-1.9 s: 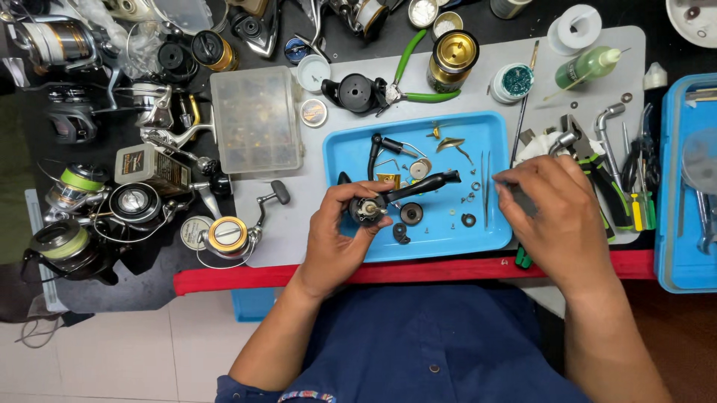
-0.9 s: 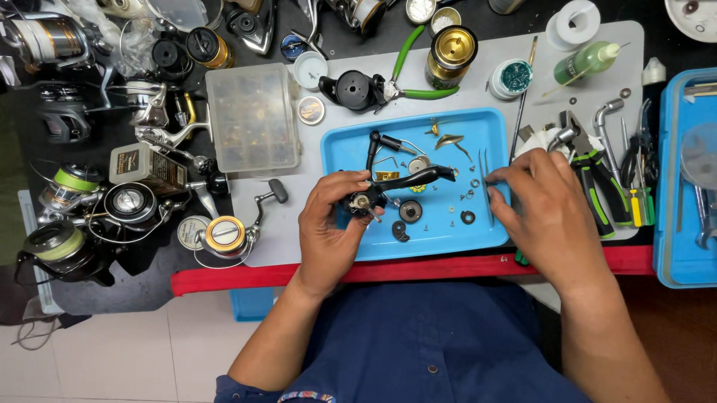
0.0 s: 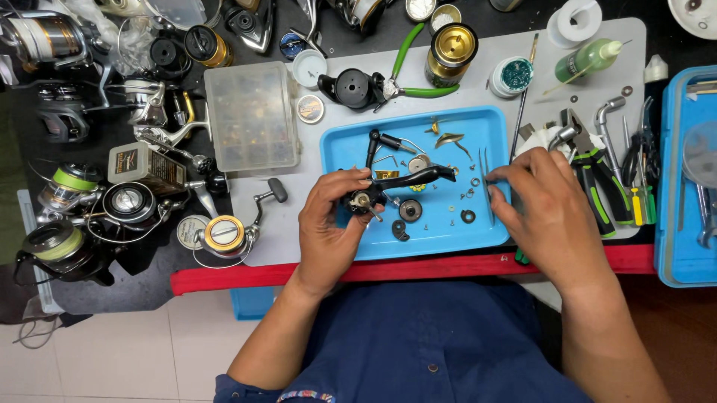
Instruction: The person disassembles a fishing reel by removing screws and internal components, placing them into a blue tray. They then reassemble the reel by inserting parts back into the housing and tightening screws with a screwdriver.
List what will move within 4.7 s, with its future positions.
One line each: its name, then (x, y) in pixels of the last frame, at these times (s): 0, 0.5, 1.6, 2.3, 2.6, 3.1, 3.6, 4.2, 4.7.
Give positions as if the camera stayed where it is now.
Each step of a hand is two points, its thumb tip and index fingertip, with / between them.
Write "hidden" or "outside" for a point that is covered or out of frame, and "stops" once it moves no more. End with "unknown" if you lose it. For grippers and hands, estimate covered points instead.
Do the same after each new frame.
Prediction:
black spinning reel body: (369, 198) (350, 189) (363, 170) (382, 167) (393, 155) (382, 150) (376, 144) (381, 145) (382, 150)
left hand: (377, 202)/(366, 185) (361, 196)/(342, 178) (380, 176)/(356, 155) (398, 176)/(385, 153) (404, 160)/(399, 139) (394, 153)/(384, 138) (387, 151)/(374, 132) (397, 154)/(378, 133) (373, 160)/(382, 135)
right hand: (493, 191)/(494, 176) (501, 187)/(505, 168) (422, 182)/(431, 169) (452, 163)/(454, 154) (475, 155)/(473, 148) (481, 159)/(473, 141) (490, 166)/(497, 155) (501, 125)/(508, 108) (494, 86)/(501, 78)

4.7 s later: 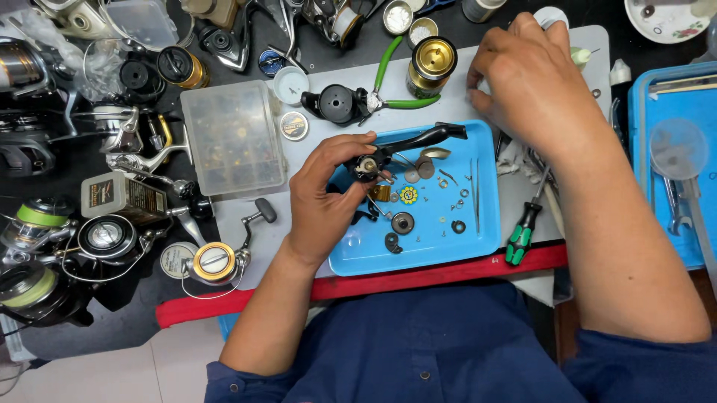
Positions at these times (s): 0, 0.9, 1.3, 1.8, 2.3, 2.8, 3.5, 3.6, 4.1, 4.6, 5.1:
black spinning reel body: (371, 165) (377, 181) (385, 182) (390, 181) (391, 179) (392, 177) (395, 177) (395, 177) (401, 184) (388, 177) (369, 171)
left hand: (363, 175)/(371, 151) (395, 193)/(373, 167) (394, 196)/(381, 182) (396, 191)/(388, 182) (397, 193)/(391, 178) (397, 192)/(398, 181) (399, 194)/(398, 183) (398, 194)/(399, 183) (404, 205)/(403, 185) (397, 187)/(390, 159) (387, 192)/(359, 155)
right hand: (473, 94)/(479, 86) (442, 183)/(454, 172) (400, 175)/(405, 170) (403, 174)/(408, 172) (401, 177)/(403, 170) (406, 183)/(407, 176) (410, 182)/(410, 180) (411, 183)/(409, 179) (431, 197)/(412, 180) (481, 221)/(488, 197) (459, 235)/(471, 221)

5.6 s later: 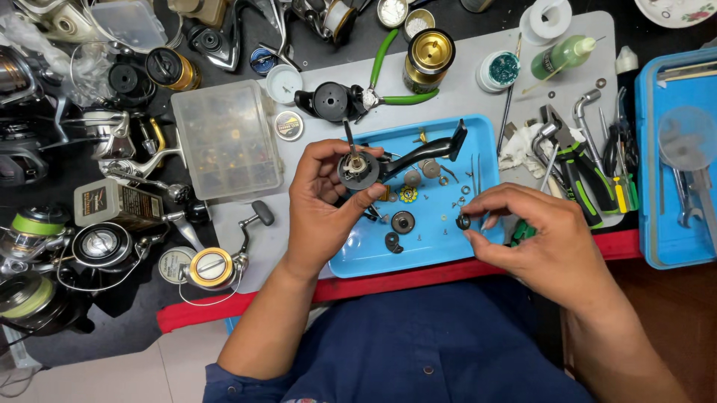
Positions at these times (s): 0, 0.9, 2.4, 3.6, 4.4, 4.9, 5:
black spinning reel body: (363, 171) (344, 157) (389, 189) (392, 191) (394, 194) stops
small black ring-shaped reel part: (463, 222) (484, 208) (426, 195) (402, 191) (404, 194) hidden hidden
left hand: (383, 188)/(352, 154) (333, 174)/(329, 147) (409, 211)/(397, 173) (408, 210)/(401, 175) (410, 216)/(406, 179) stops
right hand: (465, 237)/(469, 213) (492, 222)/(498, 208) (427, 208)/(430, 201) (406, 209)/(422, 204) (411, 209)/(446, 187) (413, 212)/(438, 178) (415, 208)/(435, 175)

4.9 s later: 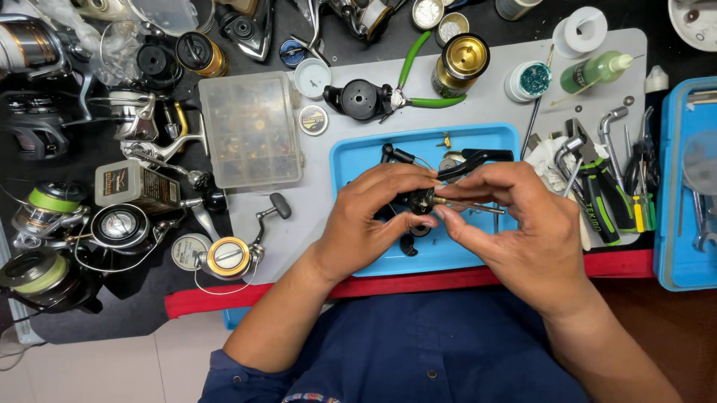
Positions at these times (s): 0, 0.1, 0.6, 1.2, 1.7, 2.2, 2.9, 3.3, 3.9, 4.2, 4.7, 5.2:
black spinning reel body: (418, 199) (418, 200) (415, 209) (413, 219) (416, 213) (411, 219) (410, 217) (412, 217) (410, 213) (412, 214) (407, 215) (426, 231)
left hand: (434, 218)/(437, 184) (437, 219)/(437, 183) (432, 226)/(430, 194) (423, 234)/(423, 207) (422, 230)/(427, 199) (409, 244)/(418, 204) (407, 242)/(419, 202) (407, 242)/(420, 202) (414, 229)/(405, 196) (421, 229)/(408, 197) (420, 223)/(399, 192) (440, 283)/(423, 198)
right hand: (437, 216)/(468, 183) (441, 211)/(465, 180) (433, 219)/(457, 203) (424, 245)/(461, 225) (438, 242)/(485, 217) (471, 229)/(496, 228) (463, 214)/(482, 216) (465, 217)/(481, 216) (458, 190)/(463, 181) (403, 243)/(426, 199) (395, 247)/(423, 193) (426, 278)/(452, 202)

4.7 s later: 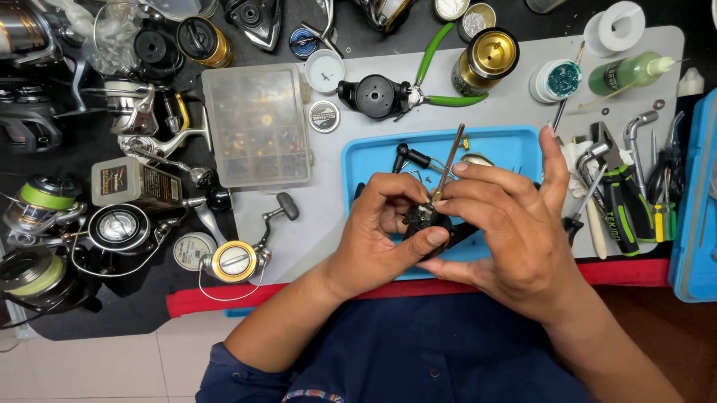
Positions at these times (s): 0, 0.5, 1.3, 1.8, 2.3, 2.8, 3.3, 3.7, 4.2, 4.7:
black spinning reel body: (428, 226) (448, 245) (428, 231) (434, 232) (433, 246) (451, 265) (445, 266) stops
left hand: (442, 236)/(420, 202) (461, 300)/(447, 210) (412, 228)/(427, 193) (391, 193)/(450, 196) (434, 209)/(461, 225) (455, 228)/(479, 253) (456, 231)/(478, 258) (452, 228)/(478, 256) (453, 232)/(475, 261) (465, 238)/(489, 270)
right hand: (413, 260)/(446, 205) (446, 294)/(477, 215) (397, 272)/(455, 196) (416, 259)/(467, 202) (534, 255)/(548, 233) (502, 266)/(508, 254) (496, 269)/(501, 256) (488, 266)/(490, 248) (492, 280)/(489, 272) (488, 268)/(503, 303)

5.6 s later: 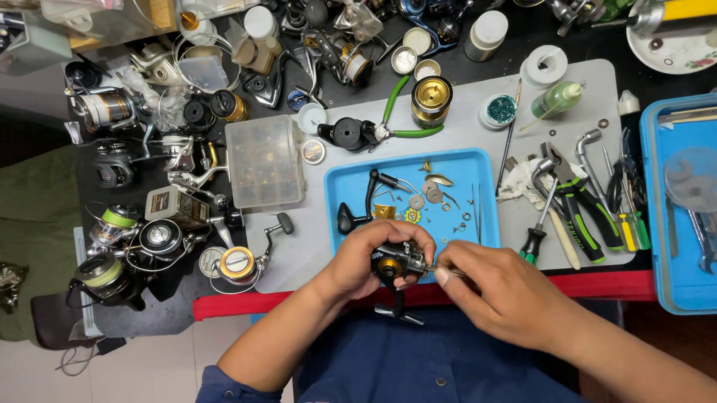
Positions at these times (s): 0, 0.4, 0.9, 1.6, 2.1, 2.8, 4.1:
black spinning reel body: (397, 264) (397, 264) (401, 263) (414, 264) (433, 254) (471, 254) (392, 243)
green and black handled screwdriver: (534, 237) (534, 237) (534, 237) (534, 237) (534, 237) (534, 237) (573, 260)
left hand: (405, 236)/(427, 262) (408, 237)/(429, 264) (410, 237)/(433, 261) (422, 238)/(446, 261) (437, 226)/(463, 248) (452, 209)/(492, 239) (407, 259)/(406, 222)
right hand: (441, 276)/(445, 278) (438, 279)/(452, 283) (442, 271)/(445, 272) (454, 273)/(461, 272) (477, 266)/(476, 250) (515, 257)/(512, 244) (587, 275)/(581, 239)

